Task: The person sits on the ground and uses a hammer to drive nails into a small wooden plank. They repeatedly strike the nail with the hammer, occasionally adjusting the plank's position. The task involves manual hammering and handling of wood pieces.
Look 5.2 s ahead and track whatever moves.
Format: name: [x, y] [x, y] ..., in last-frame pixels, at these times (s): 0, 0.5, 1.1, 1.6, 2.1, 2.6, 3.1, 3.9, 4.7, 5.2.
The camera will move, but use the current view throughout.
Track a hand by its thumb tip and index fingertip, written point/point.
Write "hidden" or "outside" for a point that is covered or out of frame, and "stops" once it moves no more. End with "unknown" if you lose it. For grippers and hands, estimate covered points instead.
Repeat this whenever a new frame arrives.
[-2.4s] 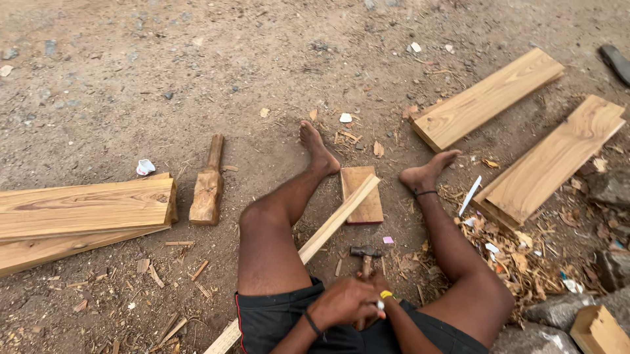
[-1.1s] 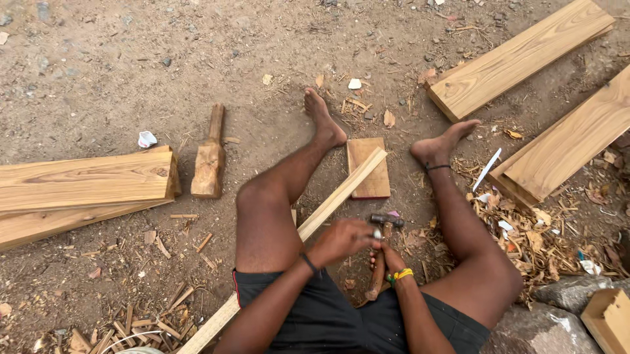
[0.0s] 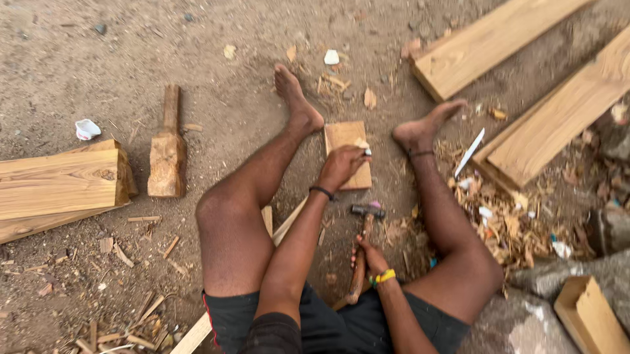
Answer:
ball-peen hammer with wooden handle: [363, 246] [372, 249] [421, 204] [524, 167] [405, 160] [511, 164] [412, 168] [535, 207] [437, 185] [528, 181]
small metal chisel: [365, 152] [352, 134] [360, 140] [364, 142] [366, 143] [364, 141] [370, 144] [369, 148] [353, 138] [359, 141]
left hand: [369, 157]/[366, 152] [356, 137]/[357, 134] [362, 145]/[362, 139] [365, 146]/[365, 139] [368, 149]/[368, 142] [368, 145]/[368, 139] [370, 149]/[371, 143] [372, 153]/[372, 145] [357, 145]/[358, 141] [362, 145]/[361, 139]
right hand: [356, 237]/[354, 250] [362, 251]/[367, 252] [407, 226]/[417, 217] [473, 177]/[501, 165] [410, 188]/[420, 171] [473, 187]/[488, 181] [415, 187]/[427, 177] [537, 191]/[538, 197] [423, 210]/[434, 197] [478, 188]/[493, 178]

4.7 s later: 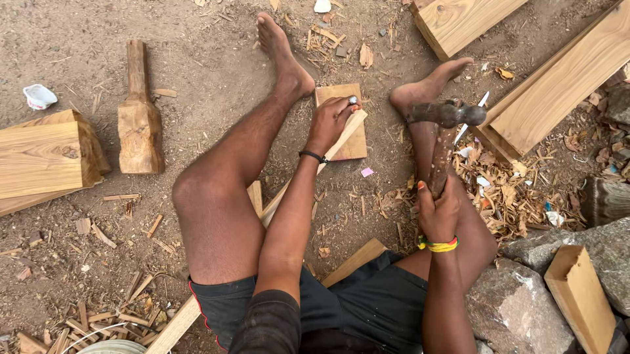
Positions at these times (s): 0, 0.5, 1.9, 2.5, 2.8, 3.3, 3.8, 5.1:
ball-peen hammer with wooden handle: [441, 159] [555, 172] [470, 138] [497, 154] [555, 190] [413, 152] [472, 151] [545, 176]
small metal chisel: [351, 101] [359, 105] [368, 108] [364, 110] [366, 112] [367, 111] [352, 104] [360, 106]
left hand: [356, 109]/[357, 104] [361, 110]/[361, 103] [369, 115]/[369, 106] [368, 116]/[368, 109] [369, 117]/[368, 110] [368, 118]/[368, 112] [356, 111]/[355, 106] [362, 112]/[361, 106]
right hand: [423, 185]/[436, 172] [495, 176]/[513, 165] [440, 166]/[458, 160] [452, 177]/[464, 174] [526, 176]/[541, 173] [409, 181]/[418, 173] [440, 174]/[453, 172] [492, 165]/[507, 162]

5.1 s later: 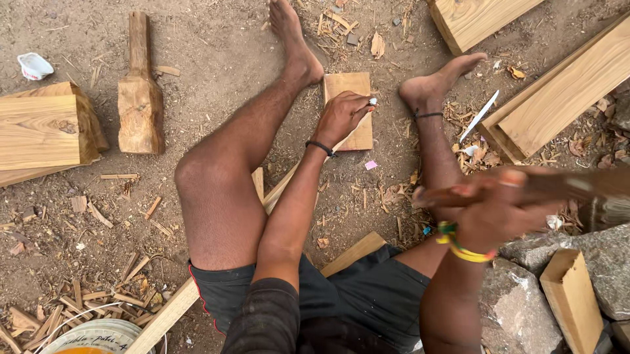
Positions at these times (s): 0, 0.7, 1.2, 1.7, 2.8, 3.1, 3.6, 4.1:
ball-peen hammer with wooden handle: [561, 187] [578, 216] [414, 153] [545, 161] [557, 164] [572, 211] [425, 158] [576, 226]
small metal chisel: [371, 102] [373, 112] [379, 115] [367, 100] [366, 104] [370, 107] [367, 106] [372, 111]
left hand: [373, 109]/[372, 102] [376, 118]/[375, 113] [379, 121]/[381, 115] [368, 106]/[368, 100] [369, 110]/[369, 103] [373, 113]/[373, 104] [369, 113]/[370, 105] [374, 116]/[373, 110]
right hand: [507, 173]/[522, 170] [533, 200]/[552, 196] [424, 173]/[437, 169] [483, 179]/[496, 176] [487, 177]/[499, 174] [546, 195]/[565, 193] [414, 185]/[424, 181] [550, 206]/[568, 202]

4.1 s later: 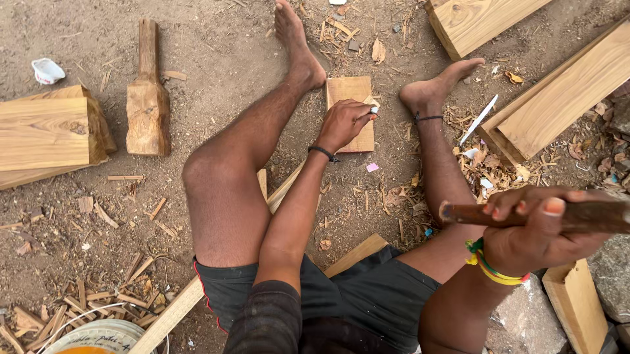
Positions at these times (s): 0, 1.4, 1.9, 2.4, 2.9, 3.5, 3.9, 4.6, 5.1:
ball-peen hammer with wooden handle: [571, 216] [515, 162] [559, 197] [418, 146] [556, 204] [444, 157] [556, 223] [452, 151] [535, 161]
small metal chisel: [372, 111] [360, 104] [364, 107] [358, 107] [365, 109] [368, 111] [371, 115] [360, 109] [364, 106]
left hand: [374, 116]/[373, 110] [361, 110]/[359, 107] [366, 113]/[365, 106] [362, 113]/[362, 107] [365, 115]/[365, 108] [369, 118]/[369, 113] [370, 121]/[369, 115] [363, 115]/[362, 108] [364, 112]/[363, 105]
right hand: [545, 197]/[562, 193] [463, 172]/[474, 172] [535, 188]/[546, 178] [405, 168]/[415, 160] [580, 188]/[565, 196] [426, 184]/[436, 180] [579, 209]/[565, 206] [424, 178]/[431, 173] [465, 172]/[485, 164]

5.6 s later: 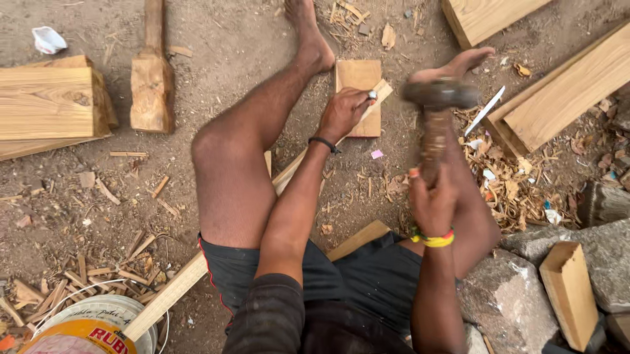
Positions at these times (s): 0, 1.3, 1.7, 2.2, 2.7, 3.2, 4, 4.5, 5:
ball-peen hammer with wooden handle: [433, 146] [564, 202] [399, 149] [514, 156] [446, 142] [511, 141] [423, 157] [570, 221] [396, 164]
small metal chisel: [370, 96] [373, 106] [373, 108] [364, 99] [368, 106] [372, 110] [366, 107] [377, 100] [370, 106]
left hand: [373, 103]/[372, 98] [376, 113]/[375, 107] [371, 119]/[375, 113] [365, 105]/[364, 99] [367, 113]/[369, 105] [374, 115]/[374, 107] [367, 112]/[369, 108] [376, 108]/[377, 99] [369, 111]/[369, 103]
right hand: [415, 173]/[424, 170] [541, 188]/[545, 185] [405, 176]/[416, 173] [459, 181]/[469, 179] [424, 169]/[432, 166] [459, 161]/[465, 162] [407, 180]/[411, 182] [557, 201]/[559, 204] [385, 184]/[386, 186]

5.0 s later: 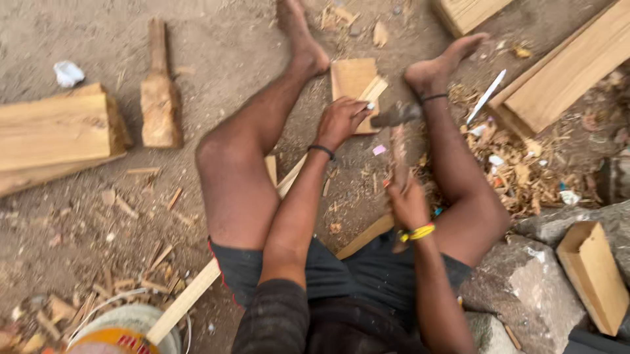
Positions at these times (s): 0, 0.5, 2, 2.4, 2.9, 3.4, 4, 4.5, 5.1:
ball-peen hammer with wooden handle: [399, 162] [382, 162] [408, 154] [440, 157] [575, 180] [413, 158] [498, 175] [473, 195] [488, 166]
small metal chisel: [368, 107] [352, 107] [360, 112] [360, 103] [362, 106] [360, 108] [363, 109] [364, 113] [362, 106]
right hand: [388, 183]/[390, 185] [374, 169]/[372, 172] [407, 188]/[426, 181] [411, 198]/[427, 195] [470, 194]/[509, 195] [399, 197]/[417, 188] [439, 206]/[454, 209] [424, 211]/[438, 208] [432, 202]/[443, 194]

